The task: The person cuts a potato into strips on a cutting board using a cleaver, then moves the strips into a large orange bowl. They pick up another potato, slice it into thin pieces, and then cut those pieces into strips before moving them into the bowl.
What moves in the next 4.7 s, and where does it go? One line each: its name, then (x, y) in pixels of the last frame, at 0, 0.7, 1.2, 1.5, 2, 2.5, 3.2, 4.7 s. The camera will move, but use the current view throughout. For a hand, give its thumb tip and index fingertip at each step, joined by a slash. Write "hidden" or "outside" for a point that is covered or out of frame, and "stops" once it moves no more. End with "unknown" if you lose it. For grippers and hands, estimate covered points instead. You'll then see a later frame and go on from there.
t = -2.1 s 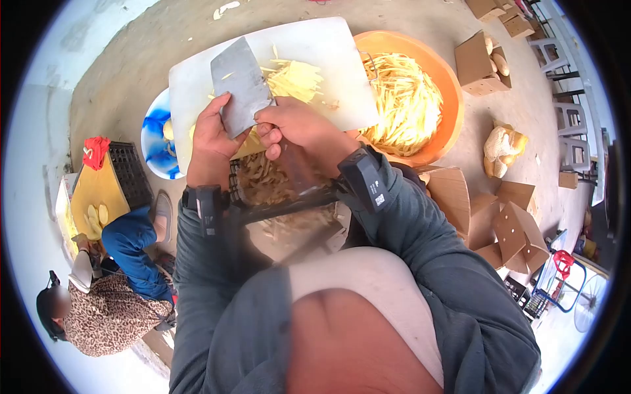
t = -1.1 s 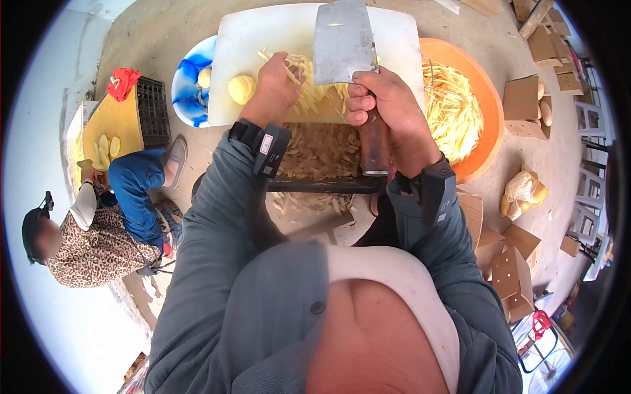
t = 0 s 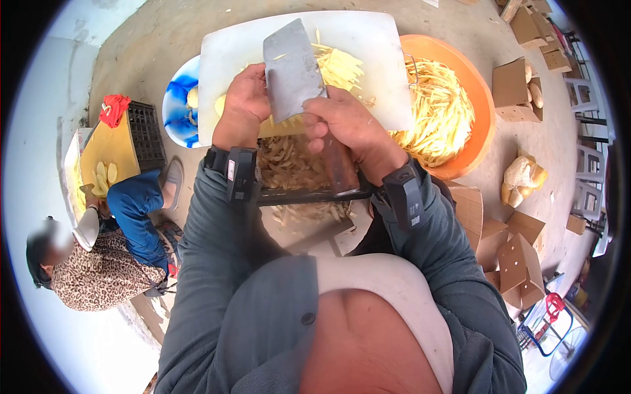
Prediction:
steel cleaver with wooden handle: (296, 74) (313, 58) (294, 67) (299, 64) (284, 77) (267, 117) (279, 108) (272, 91)
bunch of potato strips: (282, 120) (282, 120) (282, 120) (282, 120) (271, 99) (277, 99) (286, 90) (298, 81)
left hand: (262, 62)/(278, 61) (257, 66)/(266, 63) (245, 56)/(261, 58) (239, 57)/(252, 55) (208, 63)/(216, 55) (187, 82)/(189, 73) (193, 79)/(194, 71) (227, 105)/(203, 100)
right hand: (308, 105)/(310, 116) (319, 90)/(319, 92) (305, 106)/(305, 105) (316, 105)/(322, 99) (305, 112)/(311, 106) (295, 151)/(297, 143) (309, 153)/(311, 144) (297, 127)/(299, 118)

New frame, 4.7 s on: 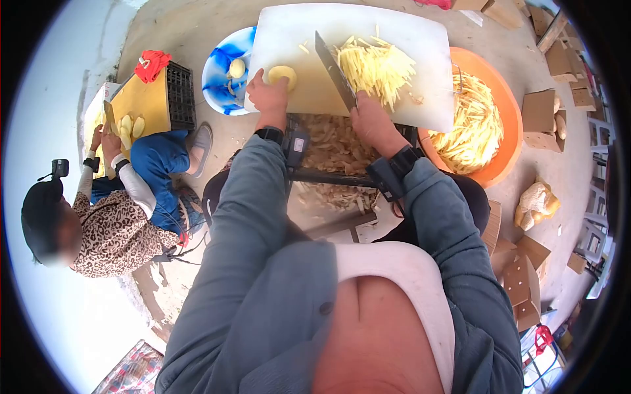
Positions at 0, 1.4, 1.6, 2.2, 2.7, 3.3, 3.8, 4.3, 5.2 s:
steel cleaver with wooden handle: (336, 73) (329, 65) (323, 65) (320, 64) (312, 67) (309, 63) (309, 67) (301, 61) (305, 69)
peeled potato half: (282, 79) (310, 87) stops
left hand: (283, 78)/(257, 69) (321, 94)/(304, 73) (322, 95)/(310, 76) (316, 92)/(307, 78) (319, 91)/(314, 81) stops
right hand: (355, 111)/(357, 103) (350, 100)/(353, 95) (349, 102)/(353, 96) (349, 98)/(348, 89) (344, 101)/(340, 92) (342, 98)/(337, 88) (343, 100)/(333, 78) (339, 98)/(326, 72) (339, 103)/(325, 75)

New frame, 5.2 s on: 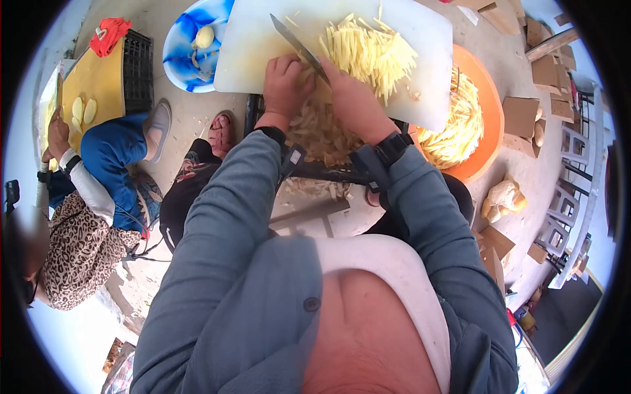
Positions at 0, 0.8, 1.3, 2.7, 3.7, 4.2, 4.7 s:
steel cleaver with wooden handle: (301, 49) (301, 40) (297, 41) (294, 40) (284, 43) (284, 44) (304, 40)
right hand: (336, 94)/(324, 60) (342, 87)/(327, 51) (336, 89)/(323, 50) (337, 89)/(319, 49) (333, 95)/(315, 60) (329, 88)/(314, 59) (332, 80)/(324, 51)

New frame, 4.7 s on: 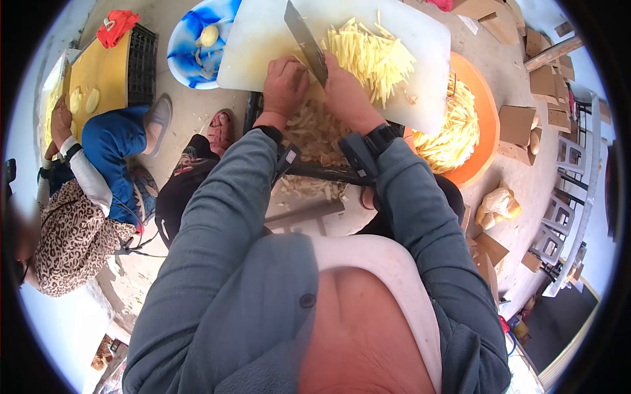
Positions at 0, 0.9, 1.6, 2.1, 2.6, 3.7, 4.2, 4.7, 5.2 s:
steel cleaver with wooden handle: (307, 42) (289, 47) (299, 47) (288, 46) (301, 46) (287, 47) stops
right hand: (331, 81)/(325, 53) (325, 86)/(315, 60) (329, 86)/(320, 60) (325, 86)/(315, 62) (332, 86)/(325, 59) (325, 91)/(316, 69) (322, 86)/(315, 68) (328, 94)/(319, 69) (324, 91)/(317, 77)

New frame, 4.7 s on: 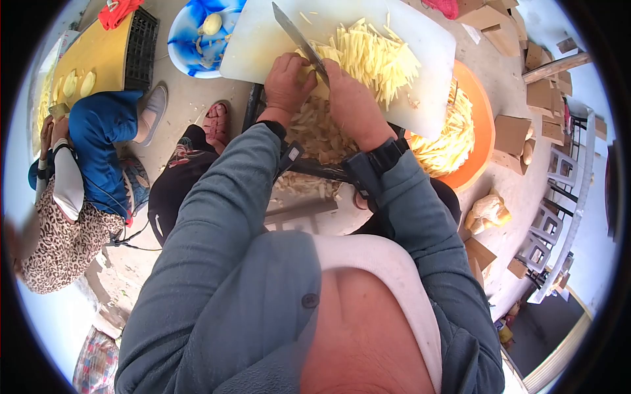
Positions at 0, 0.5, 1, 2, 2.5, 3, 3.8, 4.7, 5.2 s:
steel cleaver with wooden handle: (301, 41) (298, 40) (308, 39) (300, 42) (295, 41) (316, 43) (301, 44) (298, 40) (312, 41)
right hand: (336, 90)/(328, 64) (331, 87)/(326, 72) (332, 79)/(329, 61) (337, 91)/(329, 72) (328, 89)/(324, 76) (334, 82)/(335, 64) (334, 95)/(331, 75) (330, 89)/(326, 76) (336, 80)/(336, 69)

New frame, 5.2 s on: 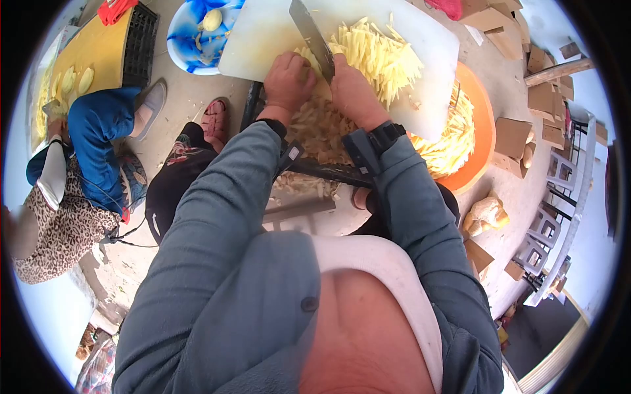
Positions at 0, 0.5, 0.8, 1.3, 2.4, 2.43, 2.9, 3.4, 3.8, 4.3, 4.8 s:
steel cleaver with wooden handle: (313, 38) (316, 39) (301, 43) stops
left hand: (311, 69)/(307, 64) (311, 71)/(305, 62) (308, 71)/(302, 59) (307, 75)/(304, 62) (297, 67)/(299, 55) (295, 66)/(297, 54) (290, 66)/(289, 57) (303, 77)/(297, 66) (312, 75)/(307, 70) (304, 75)/(302, 62) (307, 75)/(304, 64)

